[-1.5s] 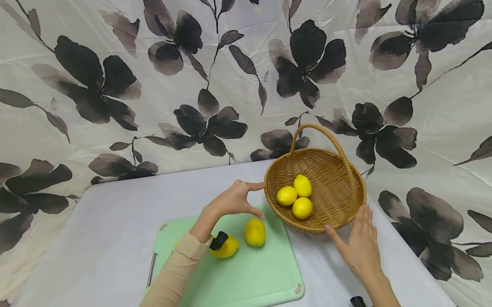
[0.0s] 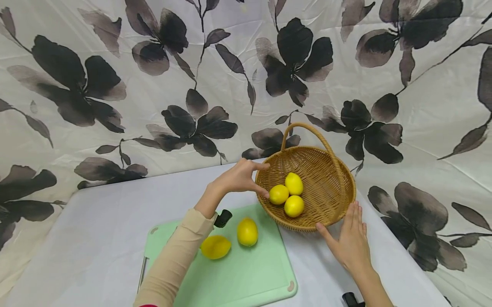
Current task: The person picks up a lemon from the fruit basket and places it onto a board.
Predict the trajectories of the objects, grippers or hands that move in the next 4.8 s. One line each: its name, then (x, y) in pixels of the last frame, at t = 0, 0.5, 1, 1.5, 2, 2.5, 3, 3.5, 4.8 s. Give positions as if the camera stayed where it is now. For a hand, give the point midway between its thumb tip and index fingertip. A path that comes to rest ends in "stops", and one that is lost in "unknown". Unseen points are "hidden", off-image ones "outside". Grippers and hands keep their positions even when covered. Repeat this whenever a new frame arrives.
yellow lemon: (294, 183) (294, 183) (294, 183) (294, 183) (294, 183) (294, 183) (296, 184) (298, 185) (291, 170)
left hand: (263, 180) (268, 177) (274, 172) (282, 170) (294, 169) (298, 174) (295, 181) (290, 184) (284, 169)

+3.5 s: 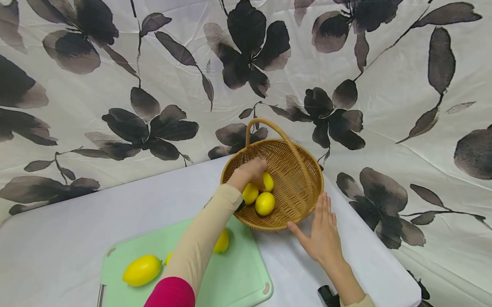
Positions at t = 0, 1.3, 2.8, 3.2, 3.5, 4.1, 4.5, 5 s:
yellow lemon: (266, 182) (254, 169) (205, 210) (189, 227) (176, 244) (157, 276) (142, 296) outside
left hand: (259, 181) (248, 168) (201, 208) (185, 224) (174, 240) (155, 271) (140, 290) (136, 306)

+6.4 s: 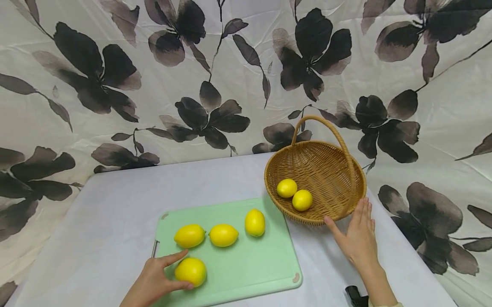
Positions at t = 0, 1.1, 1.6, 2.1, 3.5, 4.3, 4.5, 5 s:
yellow lemon: (191, 272) (190, 300) (190, 300) (190, 300) hidden hidden hidden hidden
left hand: (186, 266) (184, 258) (190, 239) (203, 222) (233, 199) (243, 195) (247, 194) (255, 191)

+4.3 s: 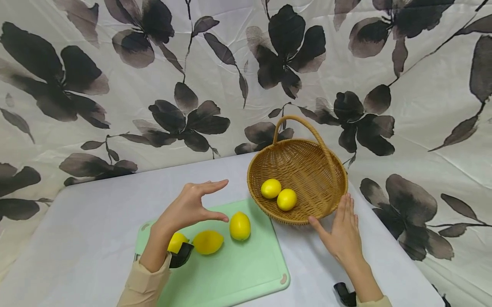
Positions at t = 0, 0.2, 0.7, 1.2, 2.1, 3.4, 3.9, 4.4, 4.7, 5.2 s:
yellow lemon: (271, 188) (271, 188) (271, 188) (271, 188) (271, 188) (271, 188) (274, 188) (277, 187) (276, 182) (275, 179)
left hand: (222, 200) (226, 198) (234, 194) (241, 190) (255, 180) (274, 183) (270, 192) (271, 189) (269, 187) (271, 181)

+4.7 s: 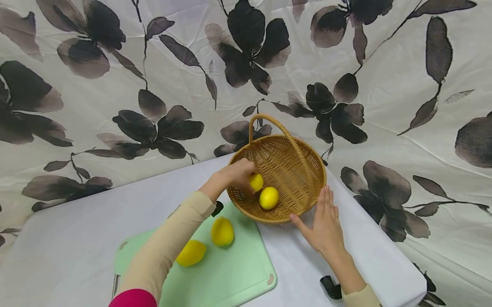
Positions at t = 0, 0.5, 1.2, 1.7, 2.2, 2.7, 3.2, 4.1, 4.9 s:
yellow lemon: (255, 182) (253, 179) (240, 186) (232, 191) (225, 198) (217, 215) (213, 227) (200, 243) (198, 256)
left hand: (247, 187) (247, 182) (235, 185) (227, 191) (220, 199) (212, 214) (208, 226) (197, 242) (195, 254)

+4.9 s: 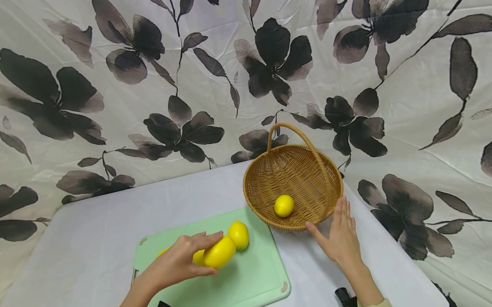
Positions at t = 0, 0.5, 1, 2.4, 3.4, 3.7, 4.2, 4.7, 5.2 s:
yellow lemon: (219, 253) (216, 266) (214, 279) (202, 292) (198, 294) stops
left hand: (216, 252) (214, 265) (212, 277) (202, 291) (196, 264) (198, 259) (205, 249) (212, 241) (220, 232)

